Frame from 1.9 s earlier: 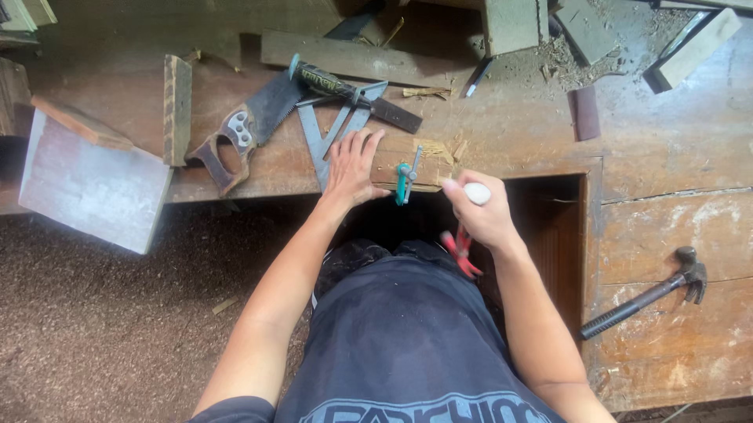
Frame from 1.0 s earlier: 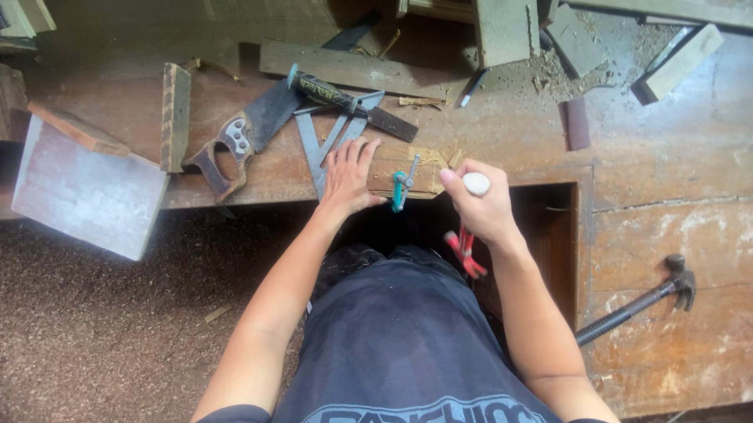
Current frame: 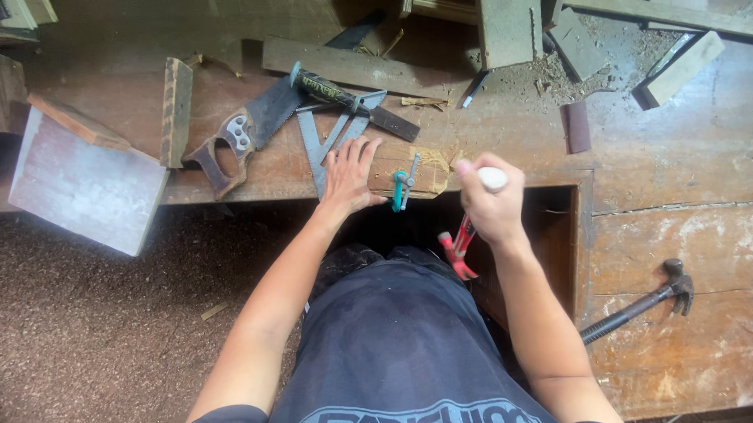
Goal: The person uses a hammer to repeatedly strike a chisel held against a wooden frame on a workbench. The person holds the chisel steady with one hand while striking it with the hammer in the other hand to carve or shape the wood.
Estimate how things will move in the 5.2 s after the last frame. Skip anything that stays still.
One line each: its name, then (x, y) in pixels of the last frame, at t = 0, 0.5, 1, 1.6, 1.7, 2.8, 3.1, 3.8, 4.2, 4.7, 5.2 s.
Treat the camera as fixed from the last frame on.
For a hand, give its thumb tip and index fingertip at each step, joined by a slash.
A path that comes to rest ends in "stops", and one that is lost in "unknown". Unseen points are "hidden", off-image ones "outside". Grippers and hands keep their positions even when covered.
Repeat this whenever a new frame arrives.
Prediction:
red claw hammer: (465, 233) (454, 221) (471, 212) (483, 226) (472, 226) (455, 206) (464, 239) (470, 223) (460, 227) (476, 227) (473, 207)
right hand: (461, 168)/(470, 189) (500, 186)/(494, 205) (527, 164)/(520, 188) (468, 175)/(479, 195) (471, 166)/(483, 188) (517, 161)/(511, 180) (441, 169)/(450, 185) (453, 171)/(464, 189) (452, 187)/(463, 203) (498, 161)/(498, 177) (562, 163)/(543, 191)

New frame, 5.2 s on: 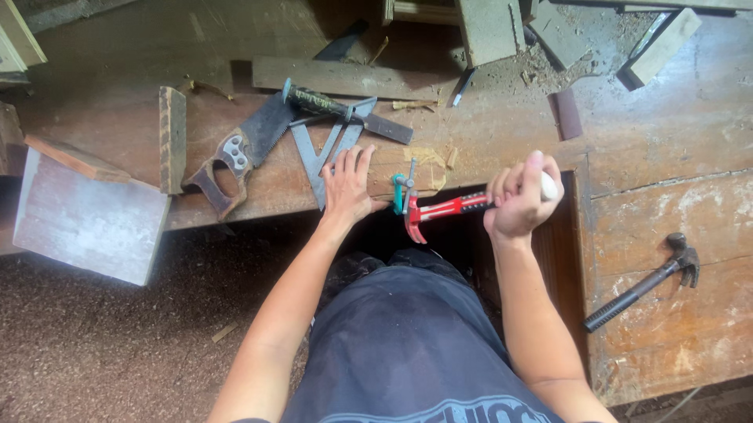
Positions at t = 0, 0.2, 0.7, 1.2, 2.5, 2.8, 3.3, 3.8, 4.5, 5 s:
red claw hammer: (459, 206) (463, 221) (463, 223) (459, 206) (473, 192) (503, 168) (520, 167) (508, 92) (527, 62) (553, 52)
black-handled chisel: (348, 113) (348, 113) (348, 113) (348, 113) (348, 113) (348, 113) (348, 113) (348, 113) (349, 92) (360, 77)
left hand: (386, 207)/(370, 145) (385, 206)/(370, 145) (386, 206)/(371, 145) (384, 205)/(369, 143) (387, 200)/(370, 140) (373, 166)/(366, 143) (412, 155)/(398, 136) (395, 80)/(391, 82) (345, 68)/(309, 79) (335, 61)/(326, 55)
right hand: (540, 154)/(525, 182) (454, 155)/(466, 175) (467, 154)/(477, 178) (519, 154)/(510, 178) (516, 137)/(518, 167) (595, 122)/(575, 151) (536, 116)/(539, 137) (515, 64)/(524, 84) (554, 23)/(552, 49) outside

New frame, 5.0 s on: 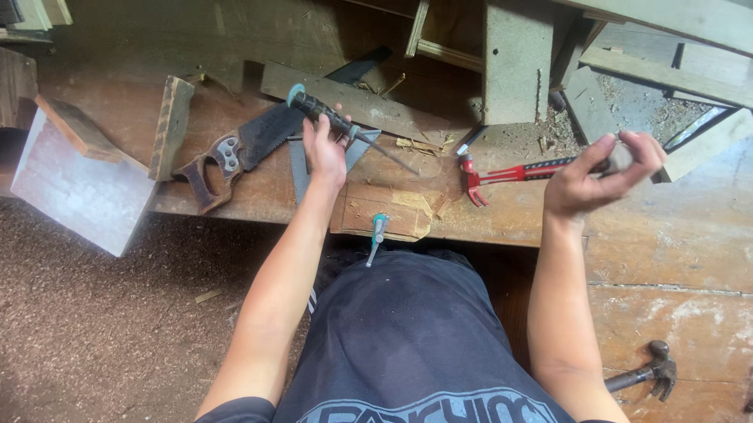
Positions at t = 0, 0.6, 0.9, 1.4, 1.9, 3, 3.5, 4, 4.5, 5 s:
red claw hammer: (524, 173) (518, 195) (471, 201) (466, 198) (466, 197) (489, 171) (540, 87) (522, 30) (512, 32) (507, 29)
black-handled chisel: (351, 129) (363, 141) (371, 140) (397, 134) (417, 133) (414, 131) stops
left hand: (321, 116)/(317, 105) (330, 102)/(358, 112) (339, 97)/(370, 104) (384, 82)/(403, 91) (415, 86)/(435, 97) (417, 88)/(429, 95) stops
right hand: (613, 134)/(622, 135) (542, 220)/(567, 197) (483, 226)/(505, 211) (466, 210)/(487, 198) (464, 211)/(485, 199) (494, 186)/(509, 179) (540, 111)/(533, 123) (542, 50)/(543, 52) (528, 29)/(541, 29) (526, 10)/(529, 13)

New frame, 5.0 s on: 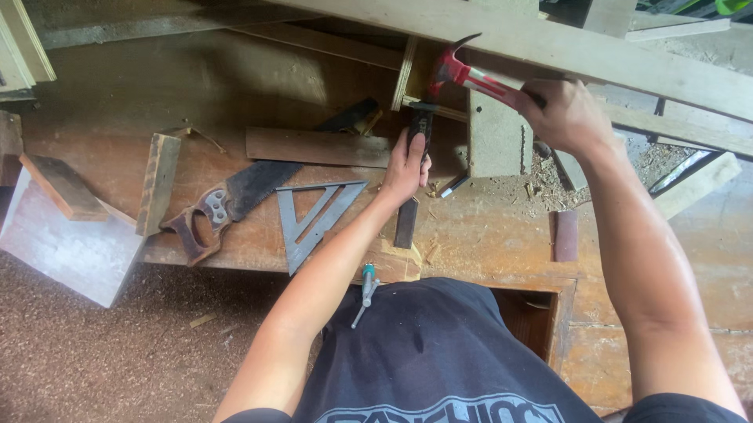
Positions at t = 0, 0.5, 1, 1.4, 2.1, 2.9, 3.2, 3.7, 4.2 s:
red claw hammer: (500, 92) (511, 61) (510, 63) (506, 79) (508, 74) (514, 73) (508, 77) (500, 88) (515, 58)
right hand: (517, 78)/(520, 78) (527, 73)/(529, 90) (522, 77)/(526, 98) (518, 86)/(521, 92) (517, 81)/(523, 89) (510, 98)/(522, 82) (520, 94)/(530, 90) (513, 101)/(523, 96) (520, 86)/(531, 83)

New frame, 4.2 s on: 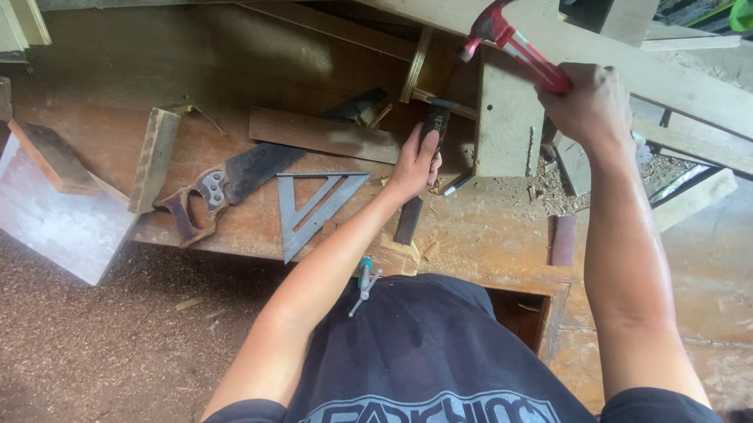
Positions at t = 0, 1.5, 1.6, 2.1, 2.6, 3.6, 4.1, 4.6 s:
red claw hammer: (535, 61) (528, 78) (517, 93) (514, 94) (524, 85) (530, 57) (534, 52) (531, 64)
black-handled chisel: (421, 170) (408, 168) (404, 172) (411, 168) (416, 168) (421, 173) stops
left hand: (435, 135)/(439, 139) (412, 128)/(417, 128) (405, 128)/(412, 127) (420, 122)/(422, 119) (431, 130)/(435, 133) (435, 138)/(438, 133) stops
right hand: (538, 90)/(549, 88) (534, 100)/(539, 85) (528, 108)/(536, 102) (517, 114)/(529, 109) (528, 110)/(542, 106) (539, 86)/(544, 80) (540, 81)/(552, 84) (541, 86)/(552, 81)

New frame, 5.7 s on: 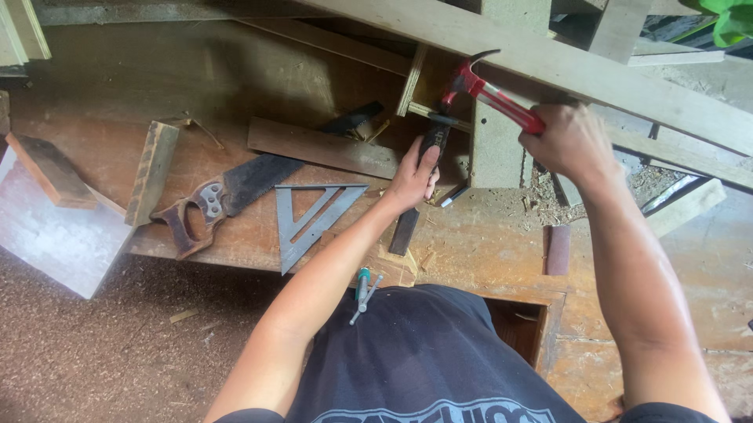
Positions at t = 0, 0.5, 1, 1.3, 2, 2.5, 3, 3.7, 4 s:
red claw hammer: (512, 109) (537, 70) (526, 94) (512, 105) (514, 110) (517, 113) (518, 107) (524, 92) (518, 110)
right hand: (536, 126)/(538, 121) (547, 110)/(543, 95) (541, 125)/(544, 114) (526, 130)/(532, 125) (523, 137)/(530, 131) (528, 141)/(536, 131) (536, 128)/(540, 120) (536, 125)/(538, 116) (541, 129)/(541, 117)

